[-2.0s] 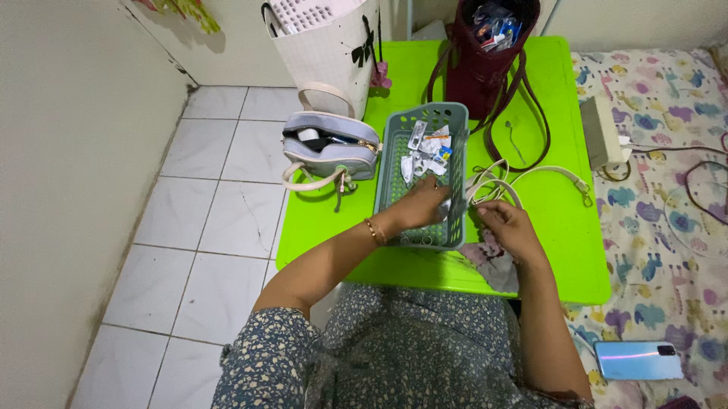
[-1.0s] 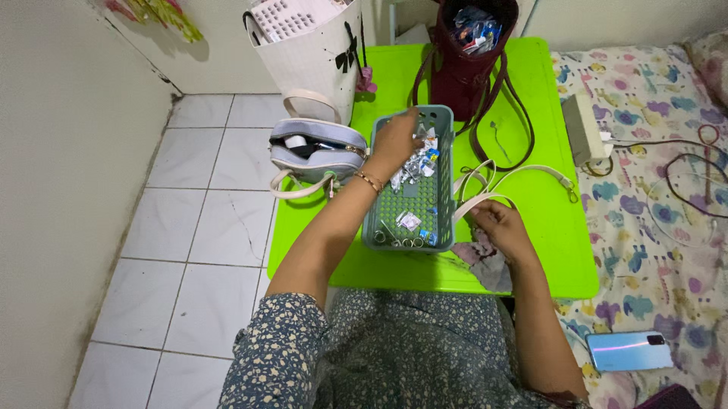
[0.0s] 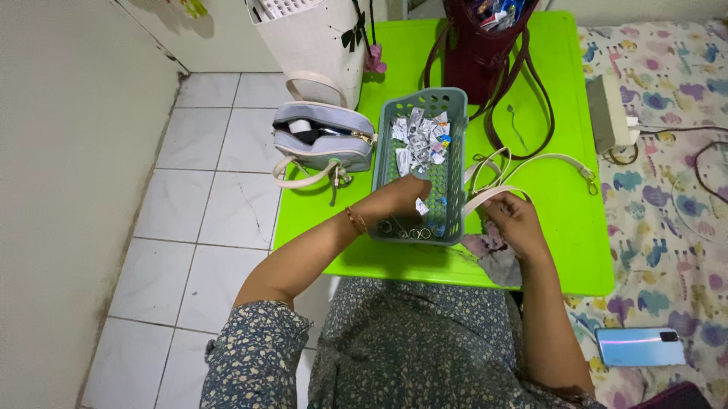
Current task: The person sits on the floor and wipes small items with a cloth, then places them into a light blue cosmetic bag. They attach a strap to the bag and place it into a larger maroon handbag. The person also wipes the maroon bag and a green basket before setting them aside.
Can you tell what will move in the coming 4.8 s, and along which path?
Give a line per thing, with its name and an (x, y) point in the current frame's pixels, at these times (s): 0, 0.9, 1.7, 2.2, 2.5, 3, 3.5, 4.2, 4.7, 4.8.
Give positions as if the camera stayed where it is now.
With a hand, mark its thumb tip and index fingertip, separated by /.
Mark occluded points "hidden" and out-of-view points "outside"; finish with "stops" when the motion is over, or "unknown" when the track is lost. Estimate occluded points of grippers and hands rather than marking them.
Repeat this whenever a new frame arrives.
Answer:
small white wrapper: (421, 206) (438, 210) (438, 156) hidden hidden hidden hidden hidden hidden hidden
left hand: (420, 217)/(423, 198) (439, 221)/(443, 204) (440, 176)/(440, 162) (440, 226)/(443, 216) (409, 233)/(414, 231) (393, 217)/(396, 215) (394, 223)/(392, 221) (392, 218)/(395, 218) (413, 201)/(421, 200) (414, 202)/(422, 200)

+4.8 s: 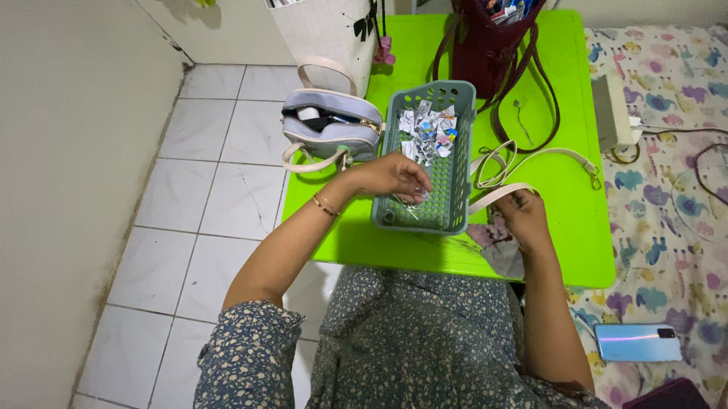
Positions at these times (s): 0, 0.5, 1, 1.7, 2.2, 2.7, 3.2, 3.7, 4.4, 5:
long cream bag strap: (506, 168) (506, 168) (506, 168) (506, 168) (505, 177) (483, 132) (357, 99) (320, 66) (402, 215) (354, 204)
gray and pink cloth: (497, 247) (497, 245) (499, 246) (559, 251) (517, 244) (516, 185) (549, 199) (520, 192) (528, 180) (432, 216)
green plastic basket: (425, 158) (425, 158) (425, 158) (425, 158) (425, 158) (425, 158) (425, 158) (450, 157) (470, 153) (470, 153)
left hand: (419, 191)/(427, 190) (421, 174)/(423, 172) (417, 203)/(417, 203) (408, 198)/(402, 198) (442, 216)/(445, 203) (481, 142)/(472, 132) (119, 99)/(200, 101) (150, 51)/(193, 47) (329, 126)/(333, 126) (359, 124)/(367, 114)
right hand: (496, 196)/(493, 192) (497, 196)/(494, 191) (499, 194)/(495, 190) (588, 207)/(571, 223) (499, 188)/(510, 184) (504, 138)/(510, 117) (520, 156)/(518, 136) (484, 155)/(494, 150) (518, 107)/(512, 94) (406, 155)/(396, 113)

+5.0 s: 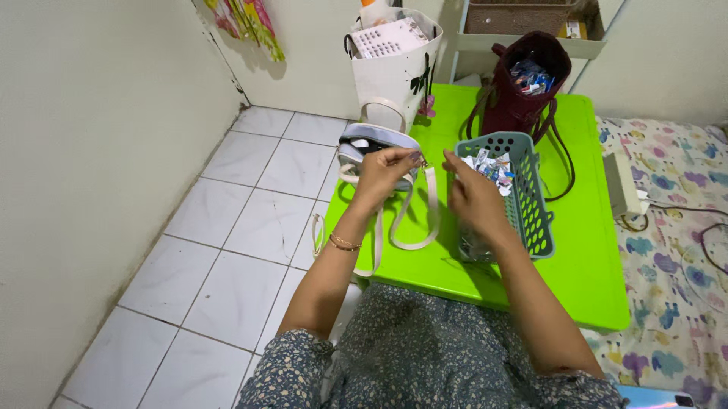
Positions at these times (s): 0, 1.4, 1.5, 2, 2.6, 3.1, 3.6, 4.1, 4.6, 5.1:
long cream bag strap: (398, 227) (391, 230) (390, 229) (401, 229) (423, 228) (420, 233) (420, 232) (387, 199) (286, 147) (280, 144)
gray and pink cloth: (471, 241) (447, 216) (447, 216) (453, 214) (451, 210) (452, 214) (457, 216) (468, 224) (446, 240) (401, 257)
left hand: (414, 158)/(419, 152) (424, 173)/(428, 160) (426, 173)/(429, 161) (431, 167)/(429, 162) (430, 167)/(430, 164) (429, 166)/(429, 167) (432, 171)/(432, 164) (387, 119)/(385, 112) (265, 73)/(260, 77) (237, 43)/(238, 48)
right hand: (452, 187)/(448, 153) (435, 172)/(435, 171) (434, 171)/(434, 170) (435, 167)/(431, 164) (438, 163)/(431, 167) (436, 162)/(432, 170) (440, 167)/(438, 174) (443, 170)/(439, 171) (389, 237)/(377, 217) (355, 241)/(352, 234)

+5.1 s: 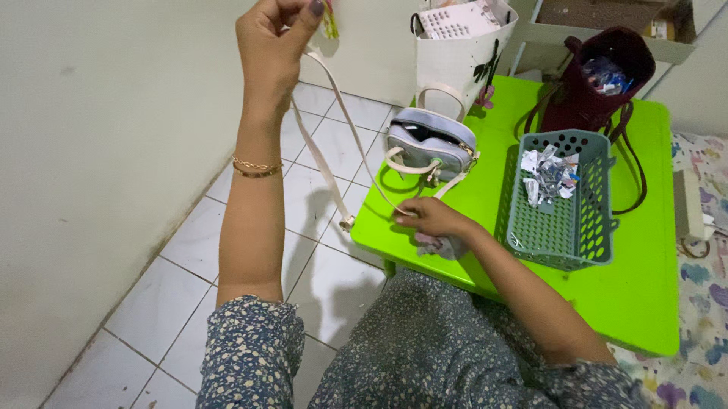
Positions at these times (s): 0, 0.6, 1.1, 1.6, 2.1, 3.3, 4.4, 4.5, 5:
small lavender-blue handbag: (430, 143) (430, 143) (430, 143) (427, 141) (436, 164) (434, 163) (443, 167) stops
long cream bag strap: (341, 114) (460, 111) (432, 138) (433, 137) (433, 130) (455, 179) (478, 168) stops
gray and pink cloth: (439, 244) (575, 174) (553, 170) hidden hidden (451, 267) (438, 260) (437, 260) (438, 266)
left hand: (320, 5)/(319, 12) (324, 125)/(315, 120) (321, 121)/(328, 131) (361, 91)/(374, 104) (385, 98)/(395, 114) (392, 248)/(394, 245) (405, 208)/(408, 203) stops
right hand: (395, 222)/(392, 215) (629, 86)/(609, 101) (572, 108)/(585, 102) (438, 172)/(427, 142) (503, 164)/(486, 141) (409, 249)/(410, 212) (419, 211)/(415, 207) (418, 212)/(413, 208) (419, 214)/(420, 213)

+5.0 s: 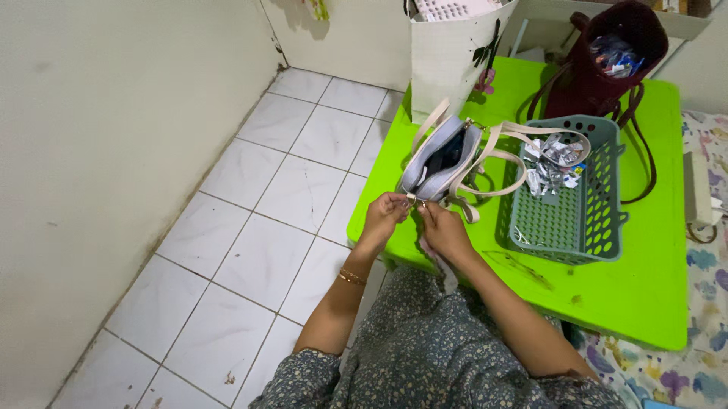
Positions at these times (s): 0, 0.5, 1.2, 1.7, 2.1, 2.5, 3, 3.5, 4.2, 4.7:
small lavender-blue handbag: (441, 159) (443, 161) (444, 163) (444, 163) (444, 166) (438, 149) (425, 139) (429, 138) stops
long cream bag strap: (480, 159) (481, 162) (482, 162) (478, 159) (483, 158) (483, 141) (485, 139) (471, 124) (415, 255) (415, 255)
gray and pink cloth: (440, 264) (437, 262) (439, 262) (429, 256) (443, 277) (453, 259) (531, 222) (533, 168) (501, 184) (492, 180)
left hand: (405, 205)/(406, 200) (410, 206)/(409, 203) (414, 209)/(413, 207) (417, 210)/(416, 208) (420, 211)/(418, 211) (395, 172)/(395, 173) (373, 133)/(374, 125) (396, 137)/(393, 133) (400, 131)/(403, 124) (420, 134)/(410, 128)
right hand: (420, 209)/(421, 208) (418, 207)/(423, 223) (416, 213)/(422, 222) (431, 208)/(428, 222) (434, 211)/(435, 232) (419, 211)/(424, 188) (501, 158)/(502, 149) (510, 107)/(514, 102) (469, 144)/(471, 140) (467, 143)/(476, 149)

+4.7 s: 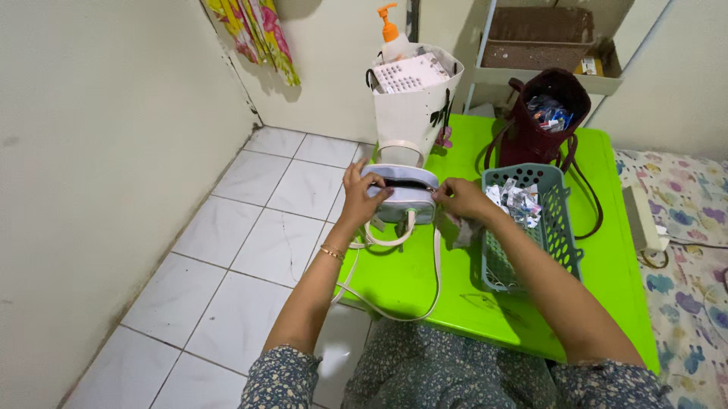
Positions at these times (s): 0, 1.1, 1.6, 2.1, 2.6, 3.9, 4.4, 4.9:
small lavender-blue handbag: (402, 192) (411, 205) (390, 197) (426, 195) (485, 125) (493, 110) (497, 104) (491, 90)
gray and pink cloth: (462, 229) (386, 232) (458, 232) (528, 193) (556, 190) (536, 118) (539, 117) (588, 105)
maroon handbag: (543, 118) (543, 118) (543, 118) (545, 113) (548, 119) (521, 139) (524, 137) (535, 124)
left hand: (390, 192)/(380, 187) (346, 218)/(332, 169) (363, 217)/(357, 185) (418, 218)/(399, 194) (479, 154)/(460, 133) (469, 160)/(460, 143) (484, 134)/(486, 123) (544, 68)/(564, 43)
right hand: (434, 196)/(443, 201) (347, 204)/(341, 189) (422, 217)/(420, 177) (515, 142)/(531, 123) (556, 148)/(567, 138) (542, 76)/(547, 84) (541, 76)/(564, 78) (576, 55)/(569, 56)

